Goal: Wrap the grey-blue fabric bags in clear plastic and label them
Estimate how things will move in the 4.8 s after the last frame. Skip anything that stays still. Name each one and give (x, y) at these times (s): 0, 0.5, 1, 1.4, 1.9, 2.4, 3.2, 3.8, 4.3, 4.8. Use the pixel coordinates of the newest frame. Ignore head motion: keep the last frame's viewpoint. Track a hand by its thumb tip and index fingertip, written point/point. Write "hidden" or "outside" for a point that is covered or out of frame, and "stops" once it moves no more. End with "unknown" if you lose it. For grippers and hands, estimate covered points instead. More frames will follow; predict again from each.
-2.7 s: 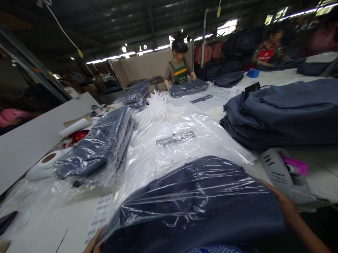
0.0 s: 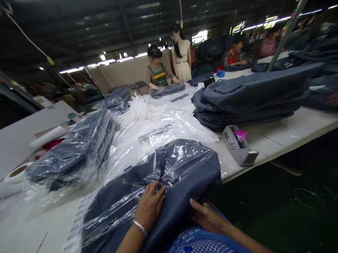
grey-blue fabric bag: (156, 193) (176, 148) (150, 173) (134, 162) (132, 159) (135, 165) (142, 169) (148, 166) (155, 168) (150, 172)
clear plastic bag: (153, 172) (148, 168) (142, 163) (168, 148) (165, 141) (157, 158) (157, 149) (146, 157) (156, 154) (154, 156)
right hand: (192, 200)/(184, 198) (177, 143)/(172, 138) (171, 182)/(168, 174) (174, 159)/(172, 158) (164, 139)/(164, 138) (172, 159)/(170, 160) (196, 162)/(195, 163) (156, 185)/(150, 190) (151, 185)/(149, 191) (150, 185)/(150, 186)

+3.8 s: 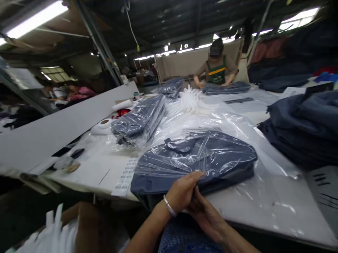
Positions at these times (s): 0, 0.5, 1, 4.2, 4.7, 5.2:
grey-blue fabric bag: (193, 163) (195, 167) (188, 168) (211, 157) (202, 154) (200, 154)
clear plastic bag: (195, 153) (197, 153) (193, 154) (213, 170) (200, 171) (202, 174)
left hand: (190, 185)/(200, 171) (145, 174)/(138, 164) (140, 170)/(136, 167) (143, 182)/(138, 174) (134, 200)/(131, 195) (139, 209)/(129, 190)
right hand: (197, 186)/(187, 186) (191, 183)/(184, 185) (186, 181)/(185, 182) (216, 174)/(215, 171) (218, 172)/(216, 171) (230, 211)/(221, 209)

